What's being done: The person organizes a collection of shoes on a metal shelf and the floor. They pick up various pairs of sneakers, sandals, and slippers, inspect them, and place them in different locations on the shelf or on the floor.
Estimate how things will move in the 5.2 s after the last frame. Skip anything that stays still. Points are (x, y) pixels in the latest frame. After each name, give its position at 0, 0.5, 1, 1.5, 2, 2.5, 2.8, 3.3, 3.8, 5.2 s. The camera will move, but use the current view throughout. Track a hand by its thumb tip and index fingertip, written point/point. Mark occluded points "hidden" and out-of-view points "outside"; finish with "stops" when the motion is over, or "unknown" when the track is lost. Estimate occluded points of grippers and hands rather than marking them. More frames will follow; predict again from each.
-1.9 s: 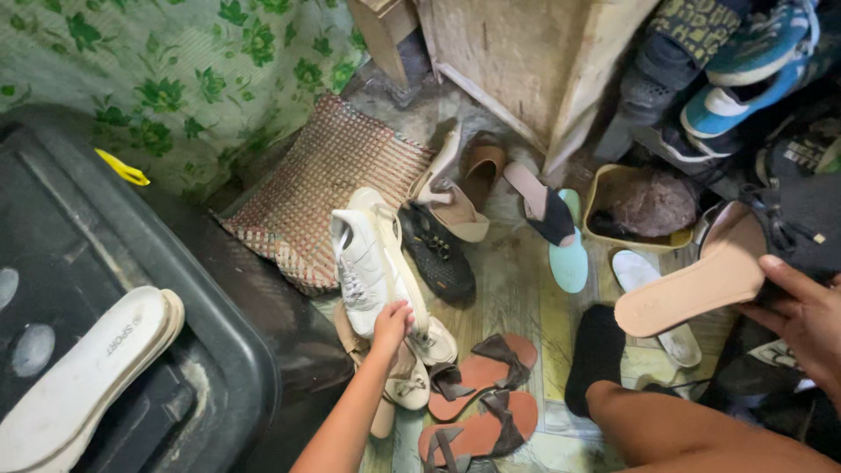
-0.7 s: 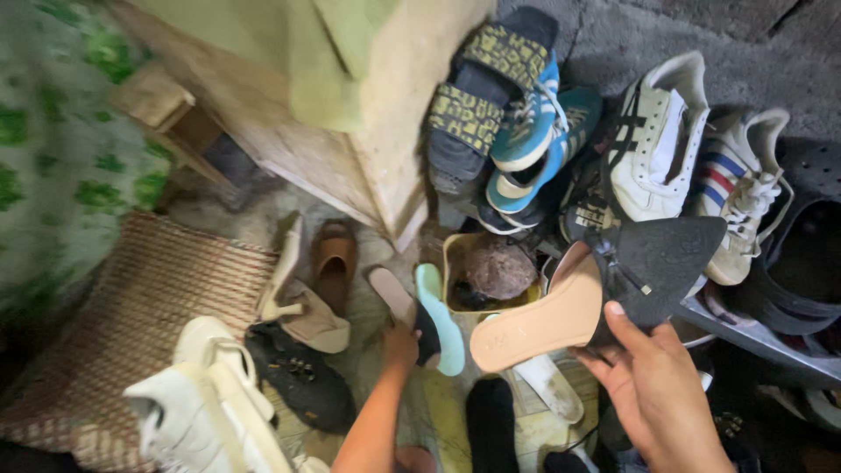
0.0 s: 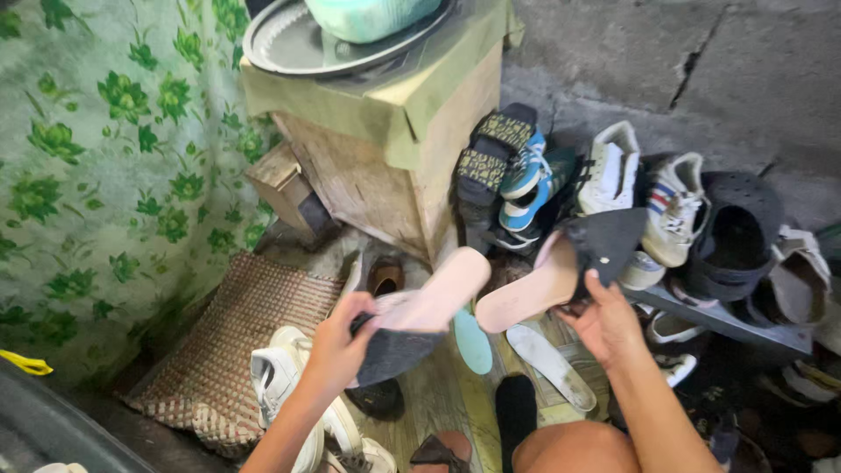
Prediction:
black pointed mule with peach insole: (565, 269) (558, 248) (562, 239) (554, 189) (565, 182) stops
black pointed mule with pink insole: (414, 315) (498, 330) (508, 299) (544, 216) (568, 199) stops
white leather sneaker: (282, 401) (282, 401) (282, 401) (282, 401) (282, 401) (303, 395) (312, 398) (421, 309) (769, 215) hidden
white leather sneaker: (328, 414) (328, 414) (328, 414) (328, 414) (328, 414) (328, 414) (328, 414) (328, 414) hidden (360, 395)
left hand: (377, 320)/(371, 308) (453, 304)/(447, 283) (482, 285)/(475, 264) (528, 231)/(524, 222) (572, 218)/(525, 203) (345, 375)/(299, 367) (330, 403)/(286, 410) (426, 313)/(419, 307) (768, 218)/(726, 219) (359, 406)/(333, 393)
right hand: (590, 272)/(584, 263) (584, 274)/(562, 270) (574, 263)/(553, 260) (582, 240)/(584, 240) (573, 251)/(582, 242) (467, 321)/(461, 297) (475, 323)/(471, 298) (514, 299)/(530, 273) (775, 276)/(838, 267) (481, 294)/(484, 258)

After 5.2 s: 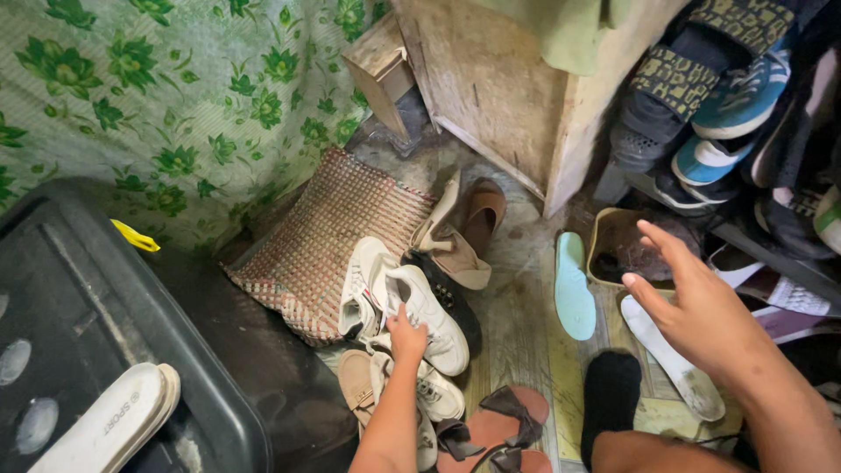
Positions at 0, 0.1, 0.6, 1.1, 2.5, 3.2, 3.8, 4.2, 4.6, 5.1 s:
white leather sneaker: (427, 318) (429, 317) (475, 282) outside outside stops
beige ballet flat with bow: (418, 434) (418, 434) (418, 434) (418, 434) (418, 434) (418, 434) (418, 434) (418, 434) (437, 442) (497, 353)
white lace-up running shoe: (434, 388) (434, 388) (434, 388) (434, 388) (434, 388) (434, 388) (434, 388) (431, 379) (457, 385) (484, 334)
left hand: (424, 327)/(400, 306) (426, 327)/(402, 306) (481, 293)/(470, 276) outside outside (432, 347)/(406, 319) (408, 370)/(392, 358) (426, 371)/(407, 354) (446, 368)/(436, 360) (468, 331)/(459, 322)
right hand: (625, 277)/(643, 221) (630, 282)/(647, 225) (693, 285)/(735, 229) outside outside (621, 311)/(635, 244) (567, 331)/(573, 265) (588, 338)/(598, 271) (610, 341)/(622, 270) (641, 335)/(655, 271)

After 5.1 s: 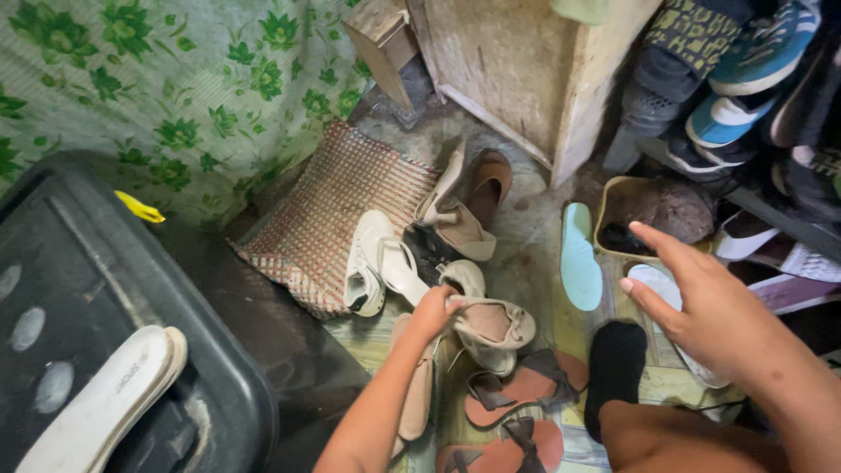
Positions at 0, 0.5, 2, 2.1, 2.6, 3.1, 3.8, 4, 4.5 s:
beige ballet flat with bow: (490, 322) (501, 338) (837, 25) stops
white lace-up running shoe: (473, 309) (473, 309) (486, 319) (480, 331) (534, 296) outside outside outside outside
left hand: (463, 303)/(455, 296) (470, 317)/(472, 303) (472, 324)/(473, 296) (465, 326)/(472, 304) (520, 291)/(520, 284) outside (757, 17)/outside (704, 35)/outside (610, 131)/(615, 72)
right hand: (624, 283)/(638, 223) (642, 293)/(654, 239) (608, 286)/(602, 214) (607, 293)/(601, 219) (691, 238)/(734, 157) outside outside outside (710, 206)/(748, 124)

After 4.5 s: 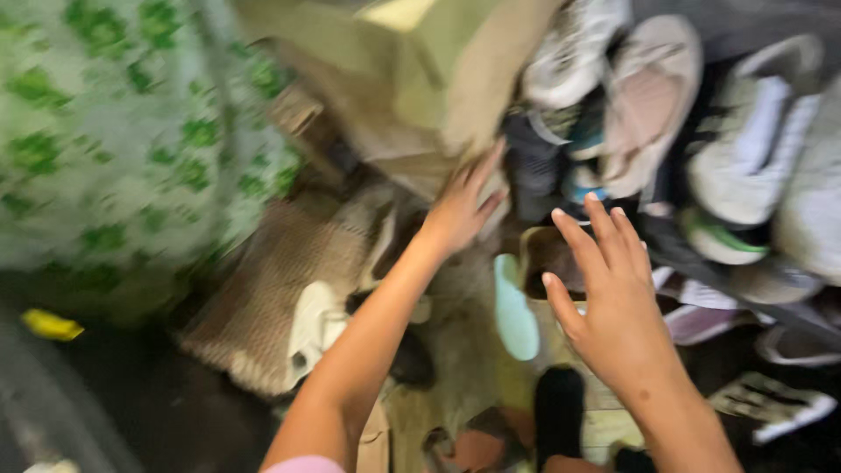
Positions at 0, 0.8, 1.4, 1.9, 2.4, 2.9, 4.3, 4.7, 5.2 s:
beige ballet flat with bow: hidden (396, 289) (523, 320) outside (713, 46) (659, 58) stops
beige pointed high heel: (383, 247) (383, 247) (383, 247) (383, 247) (383, 247) (383, 247) (394, 252) (429, 289) outside
brown slide sandal: (424, 247) (424, 247) (424, 247) (424, 247) (424, 247) (424, 247) (441, 268) (456, 320) (660, 148)
left hand: (498, 196)/(490, 148) (443, 328)/(415, 301) (502, 366)/(508, 342) (697, 276)/(733, 251) (652, 194)/(688, 137) (602, 221)/(621, 161) (436, 287)/(412, 273) (446, 314)/(435, 302) (625, 120)/(605, 108)
right hand: (550, 282)/(560, 216) (492, 316)/(485, 261) (544, 304)/(556, 239) (751, 300)/(840, 237) (756, 289)/(836, 228) (607, 284)/(628, 214) (514, 341)/(510, 310) (518, 339)/(518, 298) (646, 300)/(724, 236)

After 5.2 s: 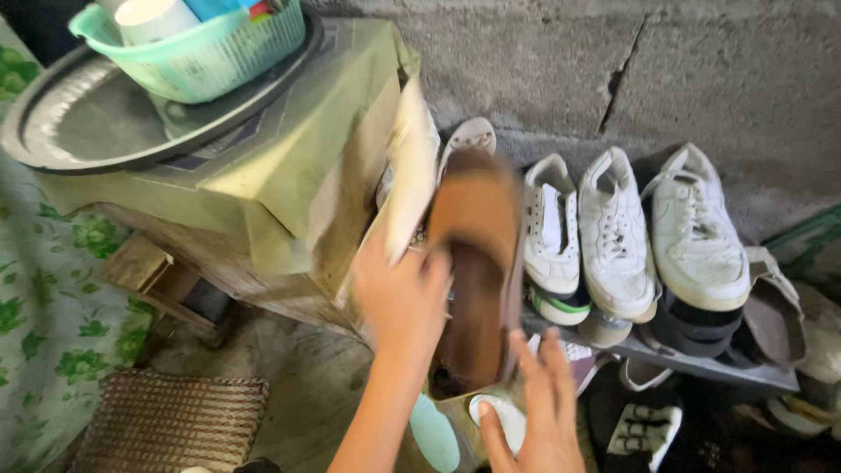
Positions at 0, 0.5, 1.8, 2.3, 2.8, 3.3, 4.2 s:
beige pointed high heel: (405, 177) (480, 151) outside hidden hidden hidden hidden
brown slide sandal: (473, 269) (551, 190) stops
left hand: (437, 262)/(422, 255) (480, 208)/(481, 186) unknown
right hand: (493, 400)/(519, 338) (571, 372)/(625, 307) outside outside outside outside/(338, 456) outside

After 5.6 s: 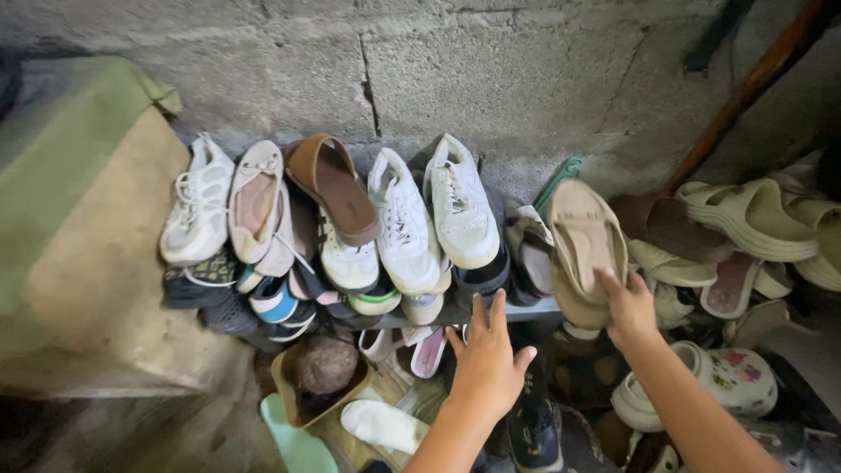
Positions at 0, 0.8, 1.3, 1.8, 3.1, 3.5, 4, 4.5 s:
tan loafer: (585, 250) (539, 240) stops
brown slide sandal: (670, 226) (670, 226) (670, 226) (678, 228) (408, 423) outside hidden hidden
cream slide with gold emblem: (670, 264) (670, 264) (670, 264) (678, 268) (481, 459) (353, 414) outside outside
left hand: (532, 353)/(495, 291) (528, 345)/(506, 300) (563, 378)/(545, 331) (582, 413)/(579, 363) (272, 443)/(284, 406) outside outside/(527, 453) outside
right hand: (603, 270)/(606, 263) (573, 331)/(598, 302) (627, 354)/(629, 368) (706, 253)/(733, 266) (484, 411)/(491, 378) (432, 430)/(431, 381) outside outside

